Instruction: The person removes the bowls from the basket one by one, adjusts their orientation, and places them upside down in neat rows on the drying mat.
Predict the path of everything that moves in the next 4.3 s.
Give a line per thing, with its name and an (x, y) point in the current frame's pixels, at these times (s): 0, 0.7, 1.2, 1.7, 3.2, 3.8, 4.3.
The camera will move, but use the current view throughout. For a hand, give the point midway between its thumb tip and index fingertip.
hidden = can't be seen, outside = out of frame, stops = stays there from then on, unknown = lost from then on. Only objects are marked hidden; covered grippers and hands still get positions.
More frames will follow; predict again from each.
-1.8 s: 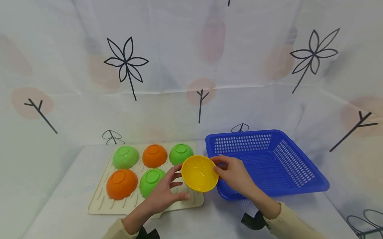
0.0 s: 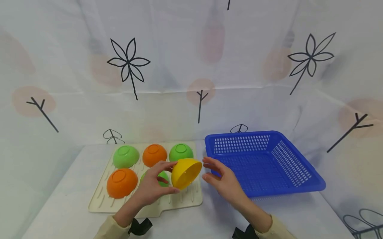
yellow plastic bowl: (186, 173) (188, 174) (189, 174) (188, 175) (179, 180) (187, 181) (185, 181)
right hand: (208, 166) (206, 166) (206, 167) (206, 167) (191, 179) (197, 180) (194, 180)

